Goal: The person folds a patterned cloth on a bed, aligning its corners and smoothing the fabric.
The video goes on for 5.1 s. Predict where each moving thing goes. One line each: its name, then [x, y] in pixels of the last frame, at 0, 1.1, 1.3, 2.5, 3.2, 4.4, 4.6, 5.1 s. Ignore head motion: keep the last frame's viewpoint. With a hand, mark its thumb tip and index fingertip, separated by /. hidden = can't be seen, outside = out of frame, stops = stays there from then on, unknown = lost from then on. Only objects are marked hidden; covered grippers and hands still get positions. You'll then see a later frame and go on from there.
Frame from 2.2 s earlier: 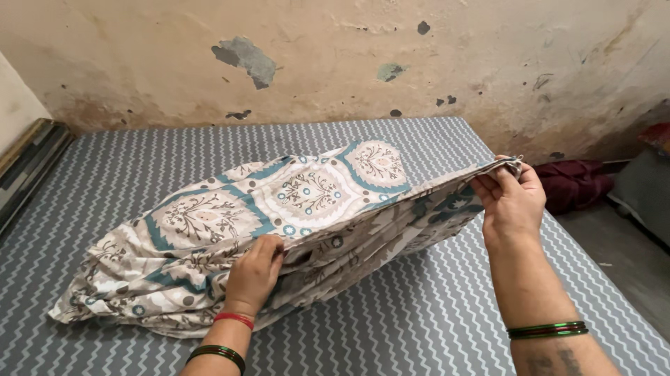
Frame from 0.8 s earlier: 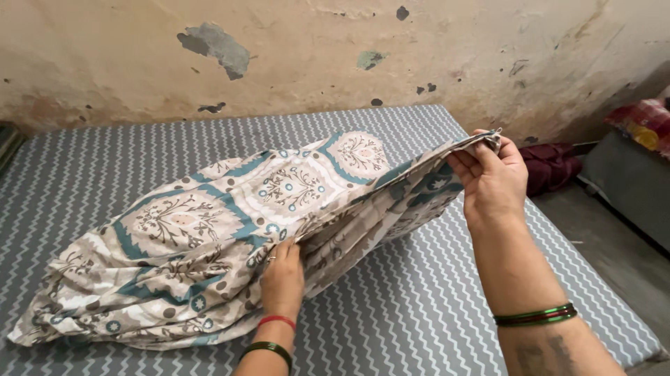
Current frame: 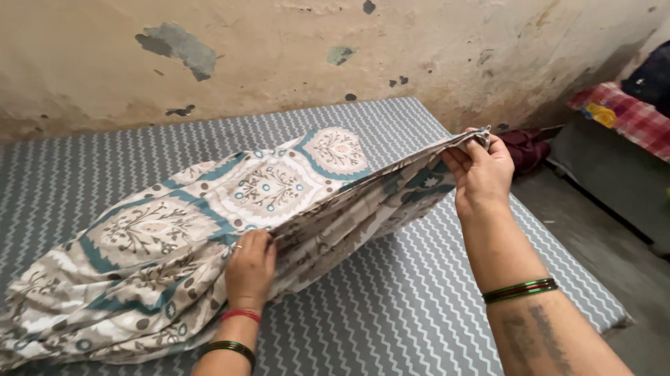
beige and teal patterned cloth: [230, 230] [233, 234] [228, 238] [250, 207] [208, 243] [258, 234] [266, 241] [254, 242]
left hand: [273, 245]/[268, 237] [306, 273]/[297, 263] [283, 269]/[279, 260] [131, 140]/[129, 137] [309, 255]/[296, 241] [126, 203]/[94, 215] [209, 265]/[193, 258] [311, 267]/[307, 241]
right hand: [471, 140]/[472, 133] [467, 123]/[469, 117] [476, 131]/[478, 124] [429, 112]/[433, 101] [323, 240]/[317, 231] [480, 205]/[477, 201] [424, 223]/[420, 223] [410, 240]/[402, 244]

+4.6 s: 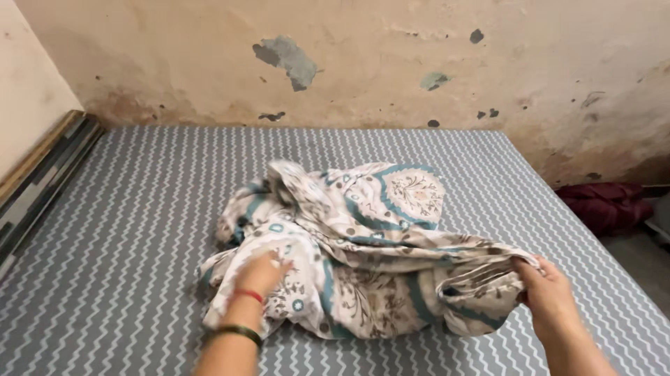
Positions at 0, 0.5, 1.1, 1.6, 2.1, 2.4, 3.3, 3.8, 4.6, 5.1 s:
beige and teal patterned cloth: [345, 251] [342, 249] [344, 261] [359, 261] [341, 275] [314, 273] [322, 259] [304, 263] [334, 267] [344, 275]
left hand: [292, 264]/[277, 254] [394, 284]/[394, 258] [364, 361]/[365, 352] [258, 304]/[231, 304] [260, 358]/[250, 356] [293, 332]/[284, 312] [309, 290]/[306, 280] [336, 316]/[335, 297] [350, 294]/[345, 297] [376, 333]/[370, 327]
right hand: [519, 262]/[513, 261] [508, 277]/[496, 279] [529, 296]/[522, 294] [579, 298]/[581, 297] [532, 278]/[532, 276] [463, 285]/[462, 284] [437, 293]/[447, 292] [451, 304]/[456, 302] [507, 272]/[506, 261] [490, 302]/[484, 290]

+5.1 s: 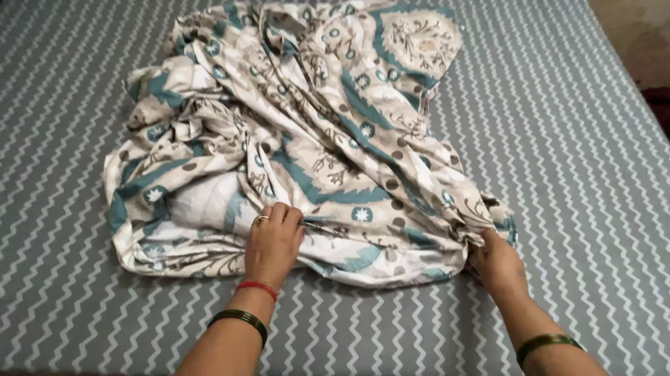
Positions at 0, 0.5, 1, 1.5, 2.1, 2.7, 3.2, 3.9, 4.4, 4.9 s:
beige and teal patterned cloth: [304, 151] [303, 167] [300, 165] [301, 166] [290, 169] [295, 170] [299, 187] [297, 159] [300, 149] [293, 152]
left hand: [304, 227]/[298, 219] [288, 266]/[289, 252] [294, 263]/[287, 242] [276, 270]/[275, 253] [285, 277]/[295, 262] [283, 284]/[279, 278] [266, 309]/[260, 317] [284, 228]/[273, 202] [284, 241]/[285, 225] [247, 246]/[249, 245]
right hand: [480, 250]/[483, 235] [461, 250]/[469, 245] [458, 244]/[461, 238] [458, 249]/[459, 242] [476, 246]/[478, 235] [485, 248]/[488, 240] [485, 250]/[486, 245] [484, 250]/[485, 245] [479, 250]/[482, 245] [475, 262]/[489, 245]

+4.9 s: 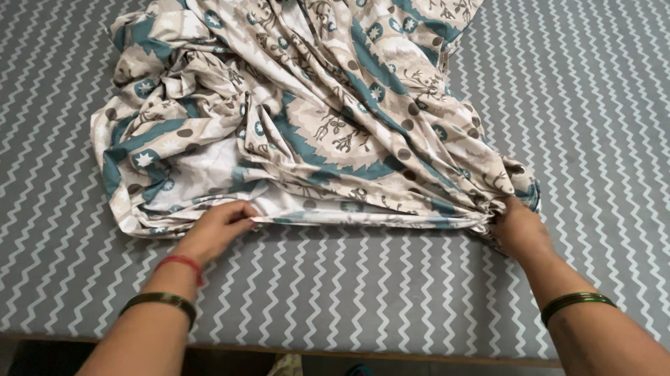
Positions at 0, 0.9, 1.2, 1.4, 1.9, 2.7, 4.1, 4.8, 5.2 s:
beige and teal patterned cloth: [298, 120] [312, 127] [313, 124] [315, 126] [320, 134] [310, 142] [350, 108] [356, 106] [354, 114]
left hand: [257, 224]/[259, 223] [338, 214]/[343, 203] [330, 194]/[339, 180] [335, 186]/[340, 178] [343, 257]/[338, 250] [379, 280]/[385, 270] [442, 156]/[451, 141] [424, 171]/[429, 167] [389, 175]/[415, 152]
right hand: [495, 227]/[508, 209] [512, 218]/[511, 209] [510, 223]/[513, 215] [511, 226]/[514, 218] [514, 228]/[514, 218] [532, 233]/[525, 214] [518, 230]/[520, 224] [520, 226]/[522, 223] [524, 229]/[526, 224]

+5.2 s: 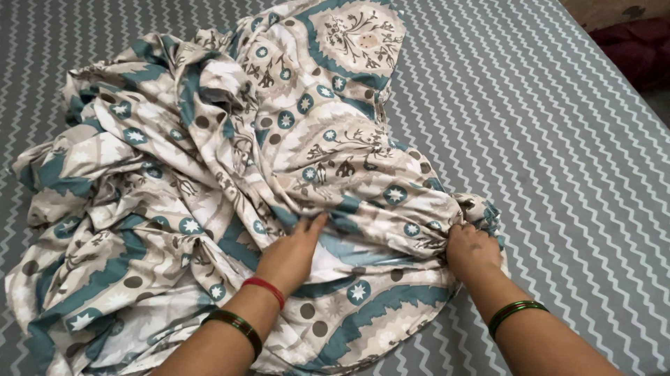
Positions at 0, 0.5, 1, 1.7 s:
beige and teal patterned cloth: [251, 198] [245, 212] [247, 207] [242, 211]
left hand: [303, 252]/[321, 217] [324, 286]/[319, 270] [327, 307]/[326, 290] [293, 241]/[302, 230]

